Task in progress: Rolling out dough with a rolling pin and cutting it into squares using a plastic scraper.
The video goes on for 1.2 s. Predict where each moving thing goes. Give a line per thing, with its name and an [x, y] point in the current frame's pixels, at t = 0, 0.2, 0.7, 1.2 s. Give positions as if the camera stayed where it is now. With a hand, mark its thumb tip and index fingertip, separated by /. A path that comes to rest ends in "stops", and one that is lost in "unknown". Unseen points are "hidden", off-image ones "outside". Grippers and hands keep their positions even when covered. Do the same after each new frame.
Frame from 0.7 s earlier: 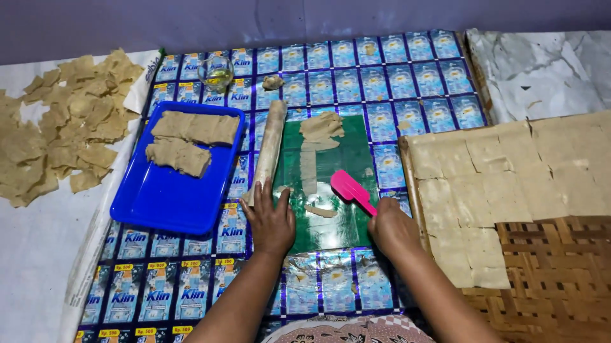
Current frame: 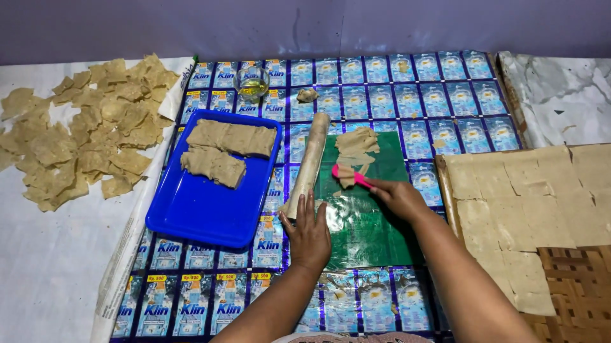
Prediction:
pink plastic scraper: [355, 177] [363, 160] [398, 150] [382, 143]
left hand: [324, 223]/[322, 204] [321, 224]/[320, 204] [318, 224]/[329, 192] [353, 148]/[355, 128]
right hand: [372, 193]/[368, 183] [383, 175]/[376, 172] [414, 163]/[418, 166] [395, 146]/[388, 140]

